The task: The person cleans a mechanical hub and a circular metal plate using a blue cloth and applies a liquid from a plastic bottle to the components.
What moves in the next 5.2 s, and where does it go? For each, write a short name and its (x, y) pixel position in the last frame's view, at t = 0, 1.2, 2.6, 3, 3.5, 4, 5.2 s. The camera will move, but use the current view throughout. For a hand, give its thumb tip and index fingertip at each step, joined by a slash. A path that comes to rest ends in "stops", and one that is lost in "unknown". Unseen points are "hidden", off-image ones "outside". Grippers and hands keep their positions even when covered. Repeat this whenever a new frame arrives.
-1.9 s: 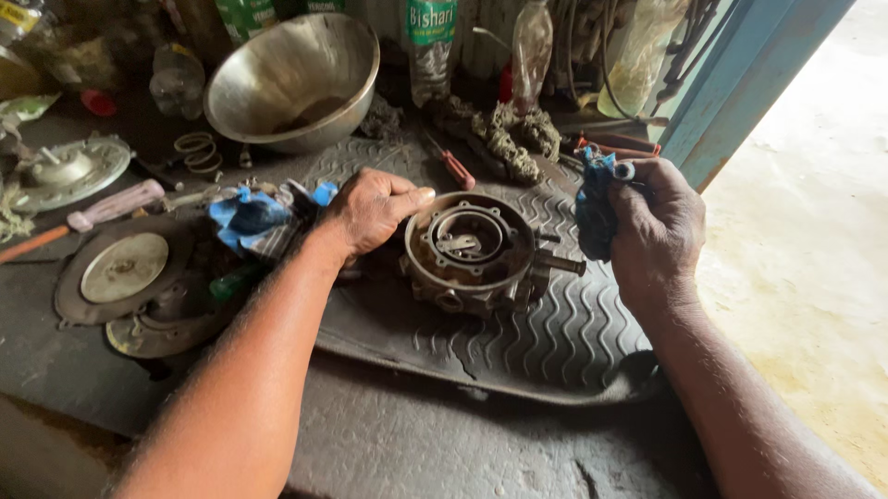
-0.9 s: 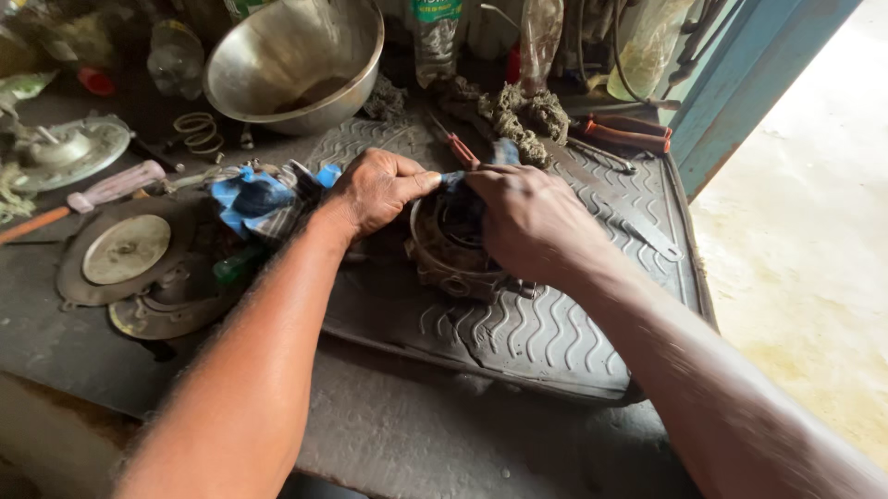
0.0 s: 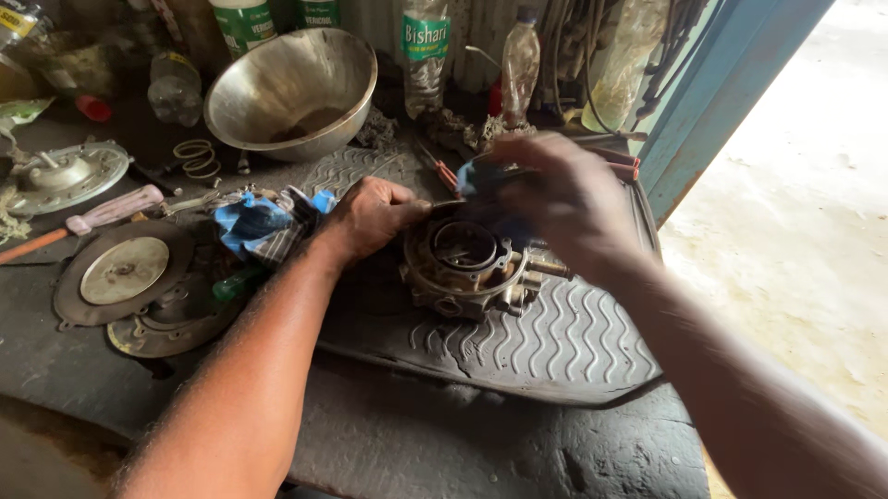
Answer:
round metal hub housing: (465, 258) (474, 251) (465, 260) (462, 259) (463, 259) (461, 258) (439, 266)
dark stained blue rag: (493, 194) (428, 275) (458, 357) (529, 277) (539, 260) (517, 264) (439, 235)
right hand: (518, 198)/(499, 159) (461, 352)/(436, 322) (480, 398)/(443, 373) (545, 285)/(530, 265) (549, 257)/(554, 257) (538, 267)/(543, 252) (467, 236)/(461, 220)

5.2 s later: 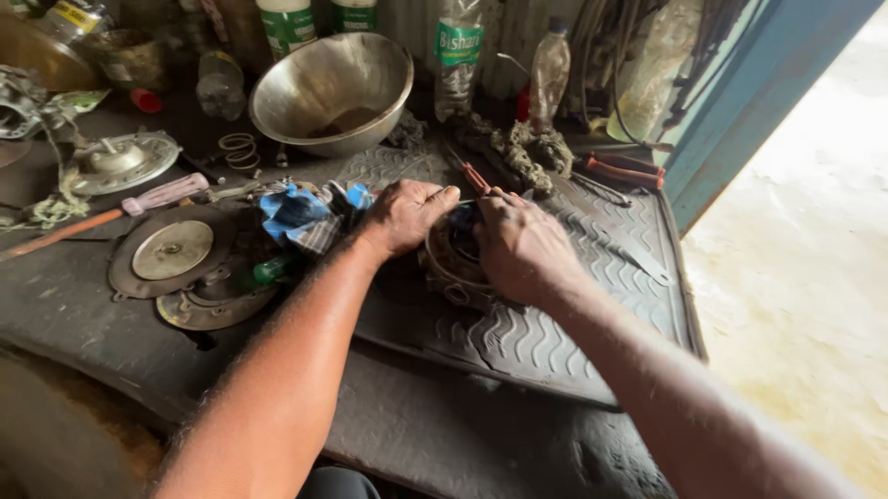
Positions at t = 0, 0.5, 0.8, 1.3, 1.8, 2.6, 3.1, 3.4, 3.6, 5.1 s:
round metal hub housing: (462, 259) (458, 267) (481, 249) (477, 252) (468, 239) (479, 147) (465, 209) (465, 209) (467, 210) (507, 219)
dark stained blue rag: (465, 229) (458, 217) (499, 183) (536, 201) (513, 233) (538, 200) (566, 254) (591, 169) (591, 176) (484, 182)
left hand: (457, 192)/(438, 213) (452, 193)/(440, 209) (448, 186)/(436, 192) (253, 214)/(243, 186) (175, 236)/(142, 210) (216, 248)/(176, 207) (210, 248)/(170, 207) (296, 201)/(270, 163) (436, 159)/(401, 147) (469, 164)/(468, 150)
right hand: (491, 230)/(486, 215) (466, 225)/(455, 195) (524, 200)/(503, 184) (523, 200)/(534, 191) (505, 297)/(495, 204) (537, 167)/(527, 158) (552, 186)/(583, 205) (606, 157)/(623, 148) (577, 179)/(599, 159) (472, 260)/(444, 236)

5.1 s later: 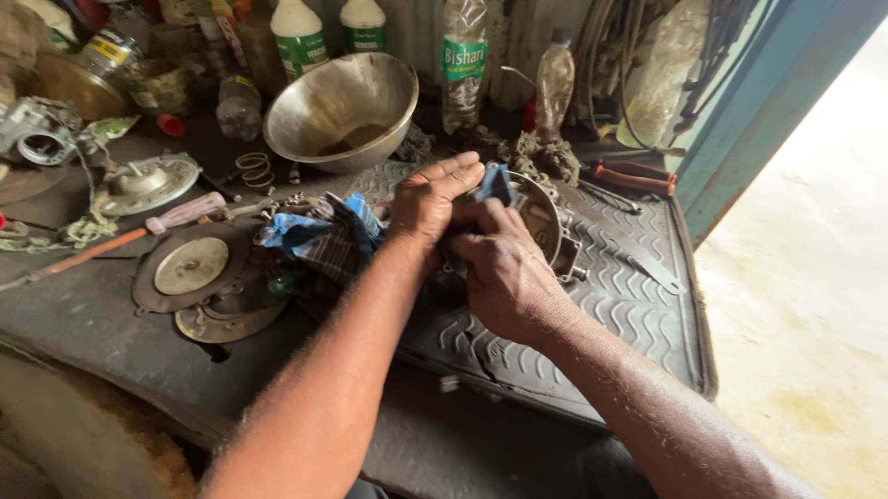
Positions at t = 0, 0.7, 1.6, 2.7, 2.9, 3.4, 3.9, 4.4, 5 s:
round metal hub housing: (516, 226) (427, 180) stops
dark stained blue rag: (488, 191) (548, 242) (573, 241) (617, 228) (620, 226) (667, 210) (550, 235) (485, 191) (446, 170)
circular plate with pale metal center: (191, 265) (191, 265) (189, 257) (317, 249) (439, 290) (480, 286) (487, 291) (494, 297) (494, 297)
left hand: (476, 173)/(475, 159) (397, 147)/(382, 135) (197, 254)/(156, 225) (269, 214)/(267, 208) (406, 248)/(406, 240) (454, 239)/(464, 232) (553, 277)/(544, 197) (466, 226)/(478, 191) (441, 201)/(446, 176)
right hand: (478, 268)/(450, 245) (563, 259)/(559, 226) (560, 241)/(578, 231) (592, 224)/(616, 217) (601, 220)/(625, 217) (642, 214)/(657, 200) (554, 229)/(544, 204) (592, 156)/(582, 135) (541, 85)/(562, 37)

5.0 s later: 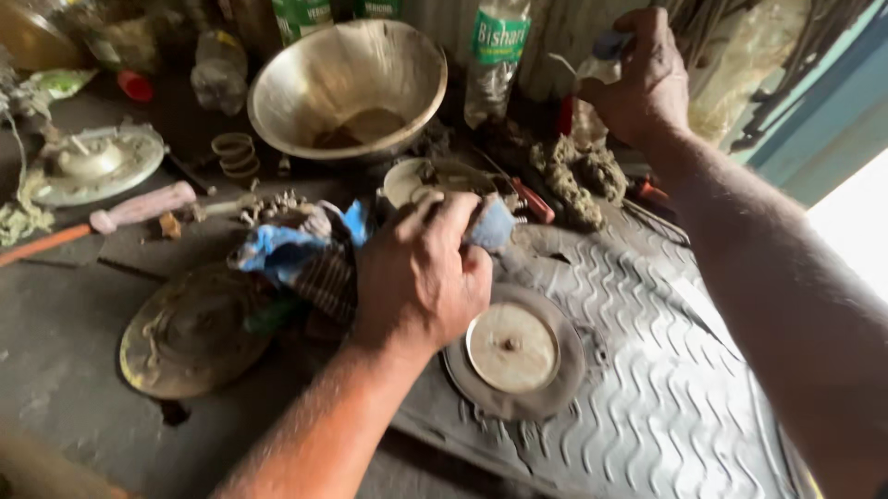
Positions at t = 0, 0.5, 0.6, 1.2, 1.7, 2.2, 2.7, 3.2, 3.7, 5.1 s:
dark stained blue rag: (486, 225) (437, 265) (439, 286) (413, 493) outside outside (305, 309) (101, 246) (132, 293) (132, 293)
bright blue plaid cloth: (302, 258) (302, 258) (302, 258) (302, 258) (302, 258) (302, 258) (302, 258) (302, 258) (348, 304) (690, 393)
circular plate with pale metal center: (511, 347) (511, 347) (511, 347) (511, 347) (511, 347) (511, 347) (511, 347) (511, 347) (511, 347) (514, 387)
clear plastic bottle with blue cap: (594, 94) (709, 172) (703, 266) (698, 331) (703, 313) (753, 320) (767, 329) (775, 331) (779, 335) (820, 355)
left hand: (461, 240)/(470, 208) (442, 214)/(434, 215) (447, 219)/(429, 223) (442, 332)/(442, 287) (728, 320)/(672, 266) (658, 419)/(629, 275) (238, 217)/(238, 201) (39, 204)/(69, 180) (346, 308)/(323, 207) (531, 378)/(502, 307)
right hand: (586, 89)/(620, 32) (755, 116)/(782, 84) (725, 199)/(731, 174) (711, 378)/(750, 318) (672, 353)/(708, 290) (790, 325)/(711, 278) (796, 327)/(698, 320) (807, 330)/(717, 310) (799, 334)/(726, 306) (816, 352)/(769, 315)

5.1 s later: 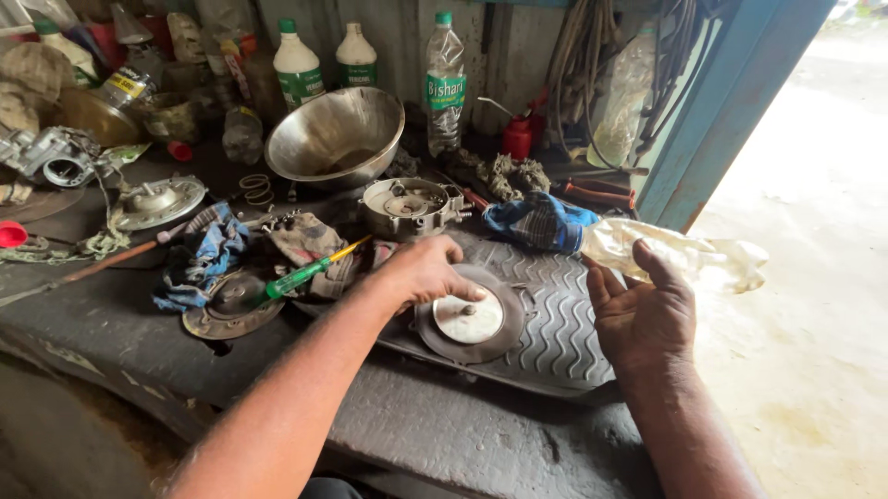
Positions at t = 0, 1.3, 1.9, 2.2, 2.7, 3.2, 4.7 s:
circular plate with pale metal center: (468, 313) (479, 312) (443, 290) (442, 287) (445, 269) (472, 260) (440, 255)
clear plastic bottle with blue cap: (663, 255) (661, 179) (639, 173) (614, 177) (609, 181) (620, 182) (630, 182)
left hand: (476, 300)/(456, 260) (487, 270)/(485, 258) (473, 244)/(469, 236) (466, 238)/(466, 251) (460, 248)/(432, 196) (468, 241)/(466, 217) (457, 244)/(451, 194)
right hand: (646, 245)/(631, 235) (598, 190)/(614, 173) (578, 183)/(643, 170) (558, 202)/(602, 177) (566, 207)/(574, 190) (551, 211)/(588, 184) (562, 200)/(590, 177)

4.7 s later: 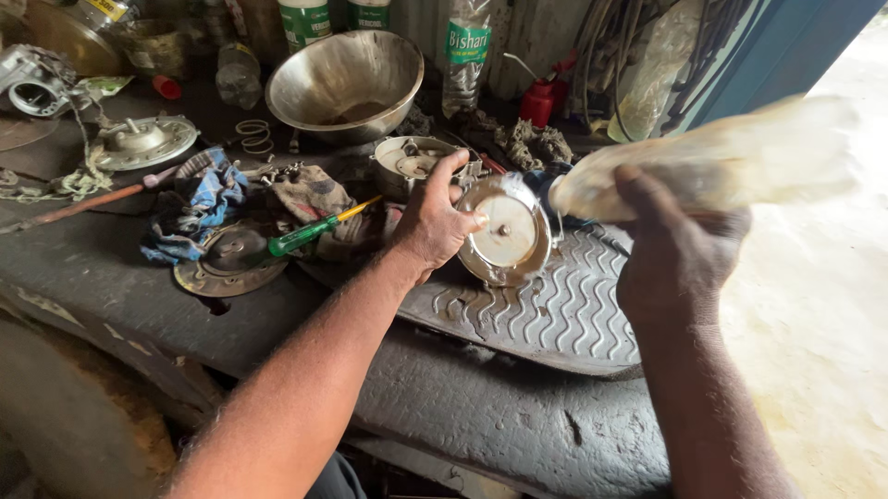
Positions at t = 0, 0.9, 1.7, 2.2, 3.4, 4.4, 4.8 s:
dark stained blue rag: (194, 205) (194, 205) (194, 205) (194, 205) (194, 205) (478, 172) (483, 293)
circular plate with pale metal center: (502, 230) (506, 254) (505, 276) (508, 265) (503, 266) (511, 267) (519, 255)
clear plastic bottle with blue cap: (705, 165) (709, 140) (660, 149) (690, 137) (560, 127) (479, 93) (479, 93)
left hand: (479, 221)/(476, 166) (510, 283)/(488, 199) (485, 228)/(475, 211) (480, 263)/(473, 192) (489, 242)/(478, 217) (492, 237)/(484, 223) (492, 238)/(483, 227)
right hand: (623, 180)/(655, 157) (633, 160)/(682, 142) (572, 168)/(589, 151) (601, 177)/(627, 162) (548, 152)/(560, 103) (490, 156)/(467, 127) (528, 327)/(506, 297)

